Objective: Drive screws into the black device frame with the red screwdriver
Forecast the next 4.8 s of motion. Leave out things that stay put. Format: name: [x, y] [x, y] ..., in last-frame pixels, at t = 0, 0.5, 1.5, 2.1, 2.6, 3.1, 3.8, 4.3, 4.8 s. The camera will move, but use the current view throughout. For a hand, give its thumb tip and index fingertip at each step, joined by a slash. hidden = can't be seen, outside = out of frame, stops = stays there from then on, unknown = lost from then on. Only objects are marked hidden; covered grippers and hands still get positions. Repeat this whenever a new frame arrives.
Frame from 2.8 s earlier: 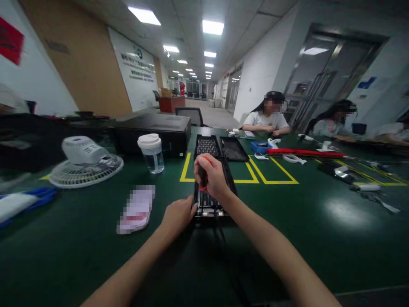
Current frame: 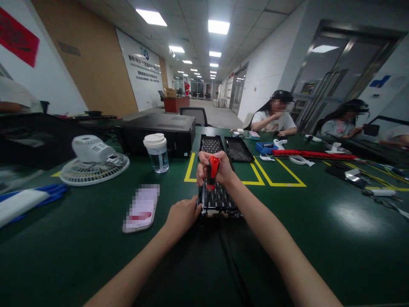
right hand: [213, 152]/[209, 163] [209, 152]/[206, 168] [212, 156]/[207, 165] [213, 155]/[208, 164] [205, 157]/[201, 167] [210, 155]/[206, 165] [213, 155]/[211, 165] [214, 157]/[210, 162] [223, 157]/[210, 161]

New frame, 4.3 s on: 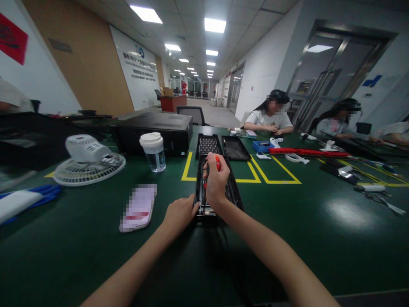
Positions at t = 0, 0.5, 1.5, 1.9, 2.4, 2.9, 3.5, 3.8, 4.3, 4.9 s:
right hand: [211, 156]/[207, 161] [219, 155]/[207, 160] [211, 152]/[207, 159] [212, 157]/[212, 166] [215, 157]/[214, 166] [213, 157]/[210, 165] [213, 155]/[207, 162] [215, 156]/[208, 161] [211, 158]/[204, 162] [209, 157]/[204, 161]

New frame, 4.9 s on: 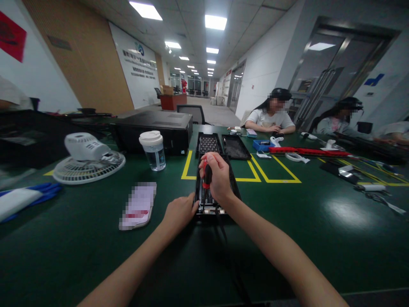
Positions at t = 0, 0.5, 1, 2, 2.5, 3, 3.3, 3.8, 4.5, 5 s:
right hand: [209, 156]/[204, 160] [208, 155]/[204, 159] [209, 155]/[210, 161] [209, 156]/[213, 161] [220, 153]/[208, 160] [219, 155]/[211, 164] [207, 148]/[204, 163] [211, 150]/[209, 164] [206, 154]/[202, 165] [206, 155]/[200, 162]

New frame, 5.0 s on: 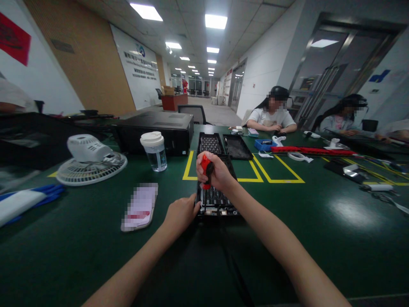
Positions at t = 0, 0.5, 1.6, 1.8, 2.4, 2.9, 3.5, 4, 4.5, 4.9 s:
right hand: [207, 155]/[201, 163] [207, 155]/[202, 162] [206, 156]/[201, 162] [207, 156]/[203, 160] [209, 157]/[206, 160] [209, 156]/[202, 162] [217, 155]/[204, 156] [222, 162]/[212, 164] [210, 162]/[202, 163] [211, 161]/[207, 168]

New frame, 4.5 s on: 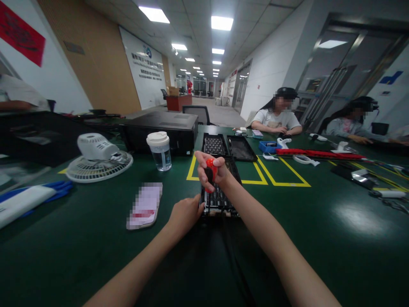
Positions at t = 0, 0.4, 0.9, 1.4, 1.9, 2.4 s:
right hand: [215, 163]/[207, 164] [216, 163]/[212, 169] [216, 157]/[213, 165] [221, 158]/[216, 164] [217, 155]/[214, 161] [210, 157]/[209, 162]

